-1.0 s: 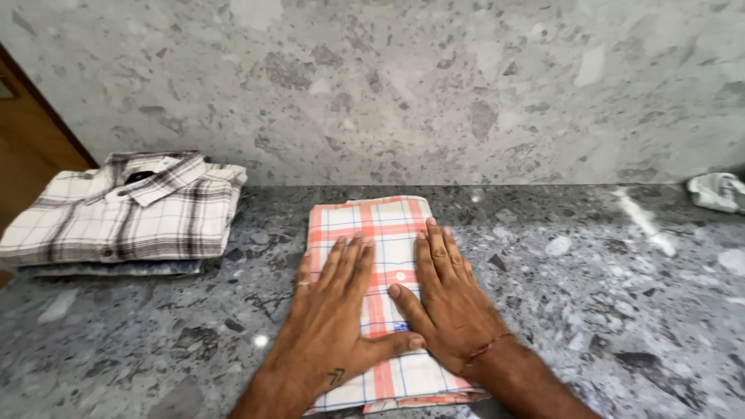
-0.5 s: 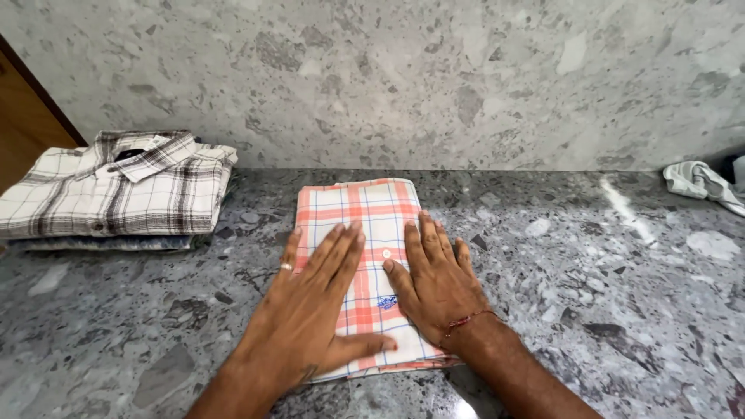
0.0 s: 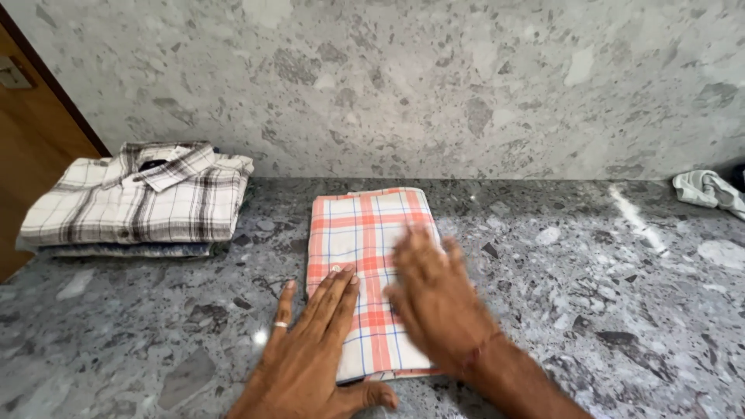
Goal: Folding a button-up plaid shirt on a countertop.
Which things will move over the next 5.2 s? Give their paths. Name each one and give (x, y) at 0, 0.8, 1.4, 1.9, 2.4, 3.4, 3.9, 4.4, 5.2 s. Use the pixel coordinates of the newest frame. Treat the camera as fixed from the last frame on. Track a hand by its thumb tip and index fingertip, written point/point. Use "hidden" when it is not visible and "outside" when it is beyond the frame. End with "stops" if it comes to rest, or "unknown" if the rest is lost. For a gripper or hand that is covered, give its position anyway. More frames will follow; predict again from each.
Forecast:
pink and white plaid shirt: (375, 277) (375, 277) (375, 277) (375, 277) (375, 277) (463, 170) (416, 237) (418, 250) (420, 274)
left hand: (389, 399)/(342, 280) (392, 326)/(333, 269) (402, 224)/(348, 197) (403, 220)/(362, 189) (383, 215)/(344, 197) (375, 187)/(438, 194) (347, 201)/(392, 196) (322, 192)/(375, 183) (361, 219)/(345, 208)
right hand: (386, 288)/(402, 237) (403, 305)/(438, 265) (393, 229)/(404, 199) (393, 218)/(397, 190) (411, 226)/(442, 208) (437, 169)/(395, 139) (445, 293)/(407, 226) (493, 279)/(426, 244) (487, 307)/(458, 286)

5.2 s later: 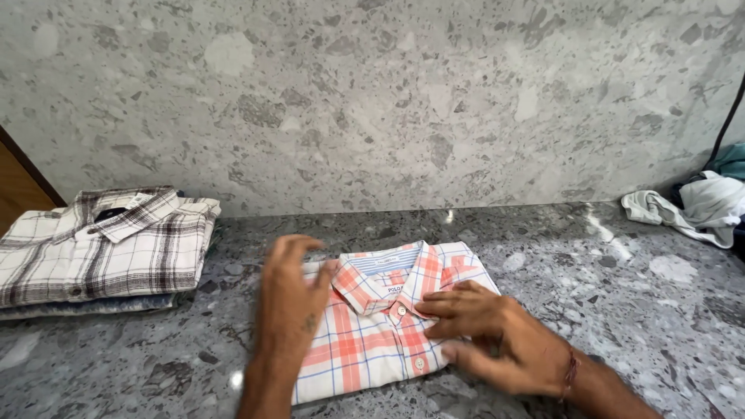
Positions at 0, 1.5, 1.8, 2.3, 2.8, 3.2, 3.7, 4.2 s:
left hand: (327, 262)/(312, 251) (384, 306)/(327, 255) (386, 320)/(315, 262) (386, 328)/(321, 255) (380, 313)/(320, 256) (355, 284)/(317, 251) (400, 332)/(346, 264) (393, 397)/(334, 272)
right hand: (452, 346)/(423, 325) (399, 293)/(426, 235) (392, 310)/(431, 241) (400, 296)/(432, 241) (394, 301)/(432, 243) (406, 274)/(443, 241) (397, 292)/(422, 239) (394, 360)/(413, 258)

